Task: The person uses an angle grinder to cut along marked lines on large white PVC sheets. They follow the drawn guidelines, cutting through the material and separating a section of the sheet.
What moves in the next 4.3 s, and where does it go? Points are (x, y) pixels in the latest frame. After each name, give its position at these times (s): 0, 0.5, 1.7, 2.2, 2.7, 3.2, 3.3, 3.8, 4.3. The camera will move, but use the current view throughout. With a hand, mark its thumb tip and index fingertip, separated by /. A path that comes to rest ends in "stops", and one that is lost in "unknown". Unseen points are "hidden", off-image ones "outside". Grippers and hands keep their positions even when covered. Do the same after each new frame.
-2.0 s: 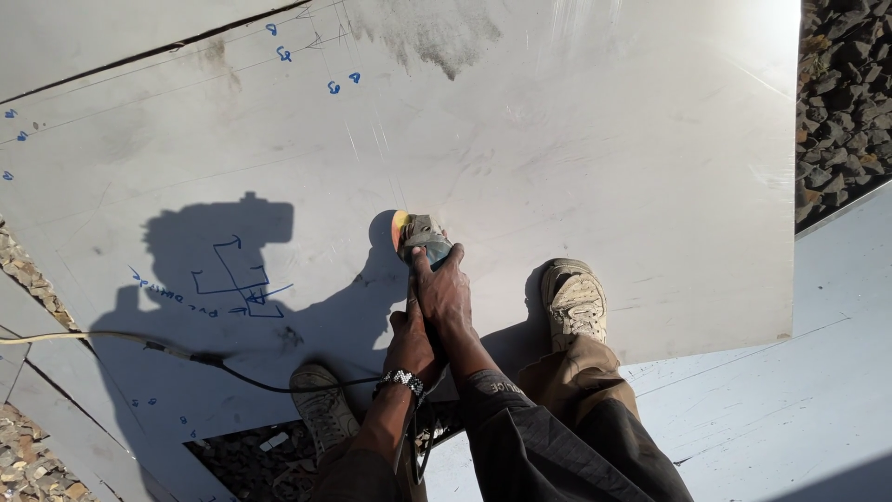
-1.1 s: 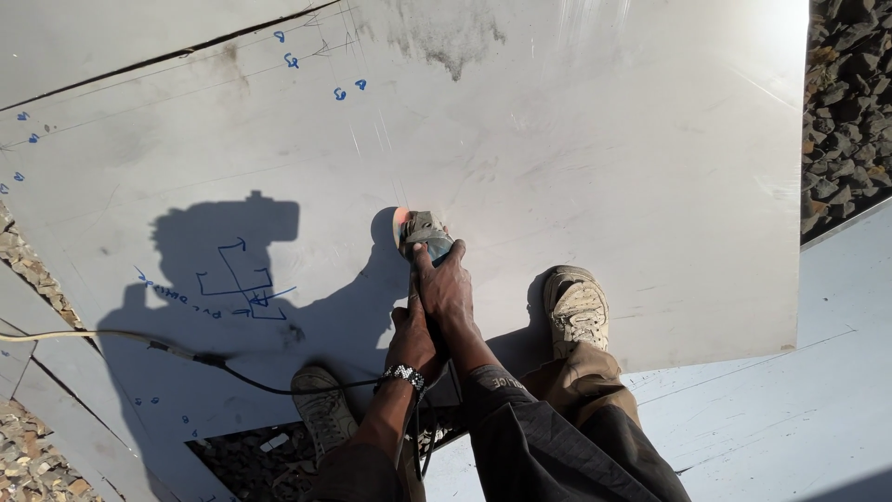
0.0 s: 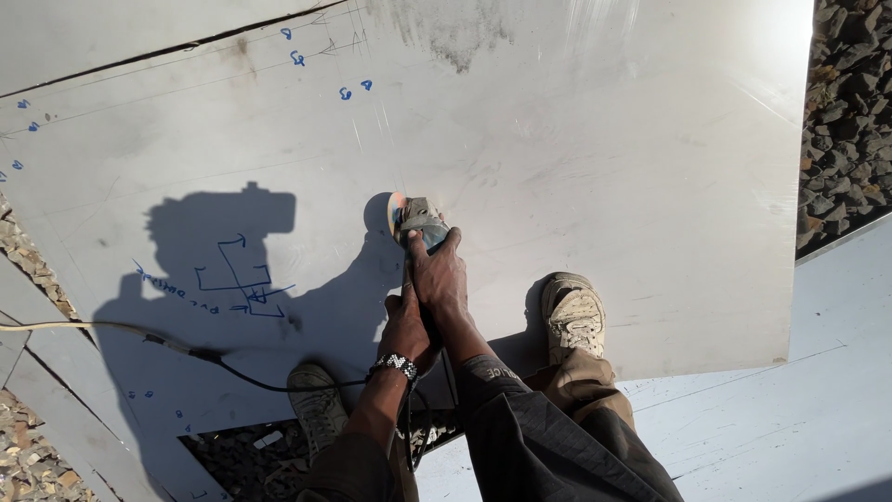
blue and grey corded angle grinder: (425, 243) (429, 239) (426, 227) (425, 220) (425, 213) (422, 205) (421, 203) stops
left hand: (421, 327)/(409, 271) (421, 322)/(411, 267) (425, 312)/(412, 253) (420, 306)/(410, 246) (418, 300)/(407, 244) (412, 295)/(403, 234) (409, 293)/(400, 233) (412, 290)/(402, 236) (414, 284)/(403, 222)
right hand: (410, 230)/(443, 236) (415, 227)/(447, 233) (413, 212)/(446, 221) (411, 205)/(445, 214) (411, 196)/(443, 207) (406, 187)/(441, 199) stops

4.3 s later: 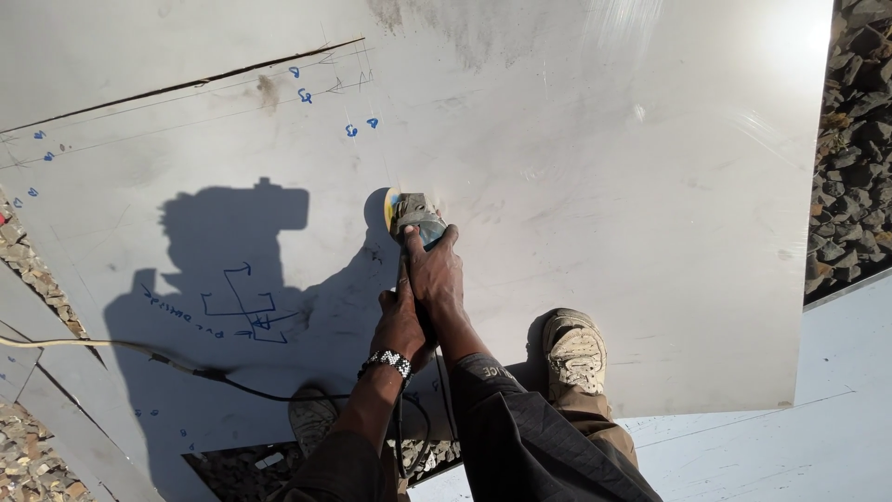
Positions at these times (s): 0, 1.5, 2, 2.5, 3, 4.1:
blue and grey corded angle grinder: (424, 240) (420, 223) (420, 218) (417, 212) (413, 199) (398, 247)
left hand: (412, 327)/(403, 263) (413, 315)/(401, 250) (411, 308)/(399, 247) (411, 306)/(397, 241) (405, 290)/(392, 230) (375, 336)/(372, 267)
right hand: (408, 226)/(440, 233) (402, 209)/(439, 216) (403, 203)/(438, 212) (401, 197)/(437, 205) (397, 183)/(431, 191) (373, 226)/(423, 245)

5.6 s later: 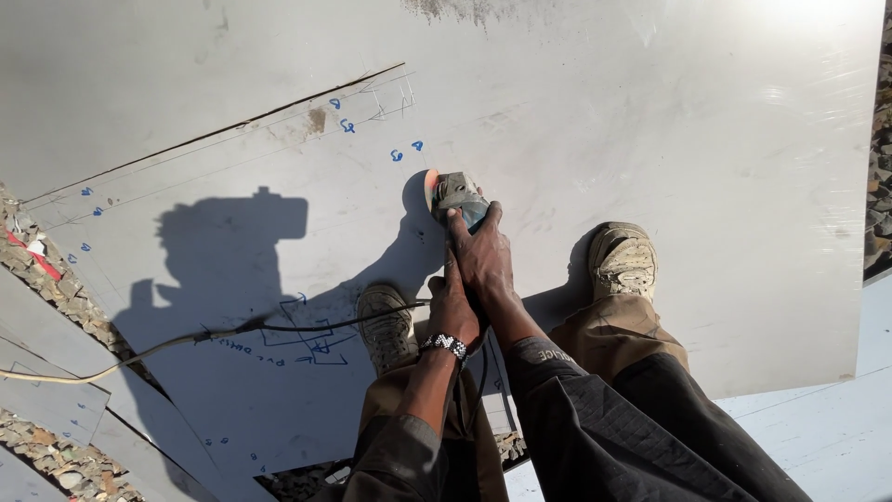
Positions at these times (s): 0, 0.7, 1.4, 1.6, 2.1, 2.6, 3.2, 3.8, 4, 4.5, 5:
blue and grey corded angle grinder: (466, 220) (458, 210) (455, 199) (461, 205) (461, 202) (455, 189) (459, 193) (456, 186) (457, 185) (455, 177) (452, 167)
left hand: (476, 309)/(443, 246) (463, 299)/(437, 236) (464, 293)/(434, 230) (461, 294)/(439, 233) (463, 290)/(441, 230) (465, 281)/(436, 221) (465, 286)/(439, 223) (458, 278)/(436, 217) (461, 277)/(438, 217) (455, 272)/(438, 214) (457, 263)/(432, 199)
right hand: (451, 208)/(486, 209) (442, 197)/(484, 193) (439, 185)/(480, 182) (444, 193)/(483, 190) (442, 189)/(483, 187) (438, 177)/(481, 172) (444, 178)/(482, 176) (441, 174)/(481, 170) (439, 173)/(481, 169) (439, 164)/(478, 160) (435, 151)/(475, 149)

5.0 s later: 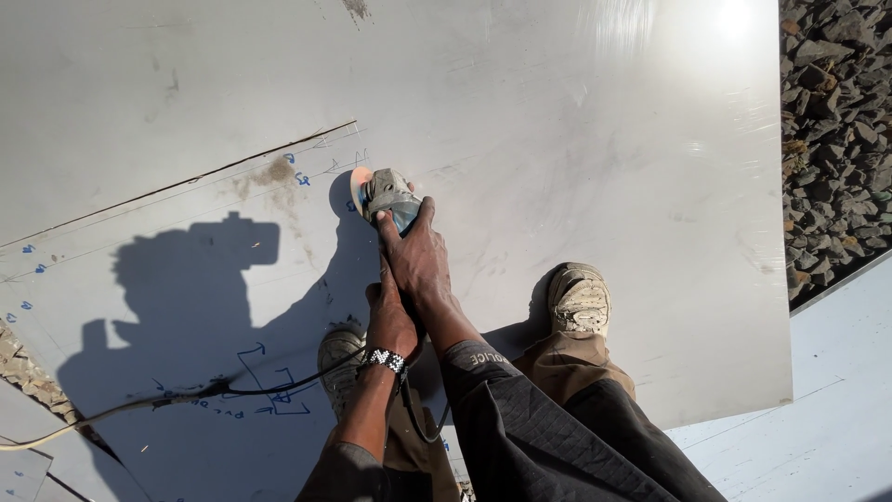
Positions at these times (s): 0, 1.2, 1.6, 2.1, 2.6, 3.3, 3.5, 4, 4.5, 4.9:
blue and grey corded angle grinder: (400, 220) (403, 217) (400, 211) (399, 209) (398, 204) (395, 196) (395, 195) (393, 189) (391, 184) (389, 179)
left hand: (409, 312)/(383, 250) (410, 308)/(385, 247) (408, 303)/(380, 241) (406, 298)/(380, 239) (405, 294)/(379, 234) (401, 286)/(375, 228) (402, 283)/(375, 227) (404, 277)/(374, 220) (395, 273)/(372, 215) (397, 266)/(373, 211)
right hand: (379, 210)/(422, 202) (383, 206)/(429, 200) (379, 200)/(434, 192) (377, 197)/(432, 191) (375, 192)/(429, 186) (373, 183)/(426, 180) (373, 180)/(426, 177) (371, 174)/(425, 171) (370, 170)/(423, 166) (371, 163)/(422, 161)

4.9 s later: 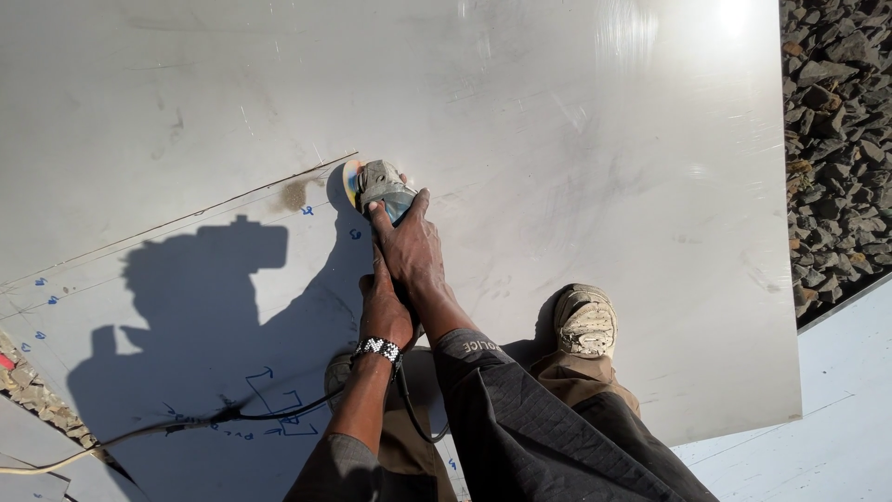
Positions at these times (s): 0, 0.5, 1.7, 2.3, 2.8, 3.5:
blue and grey corded angle grinder: (392, 212) (390, 208) (404, 269) outside outside outside
left hand: (402, 298)/(376, 244) (402, 292)/(374, 239) (443, 348)/(388, 291) outside outside outside
right hand: (373, 201)/(424, 192) (370, 198)/(423, 188) (369, 270)/(429, 229) outside/(441, 494) outside outside

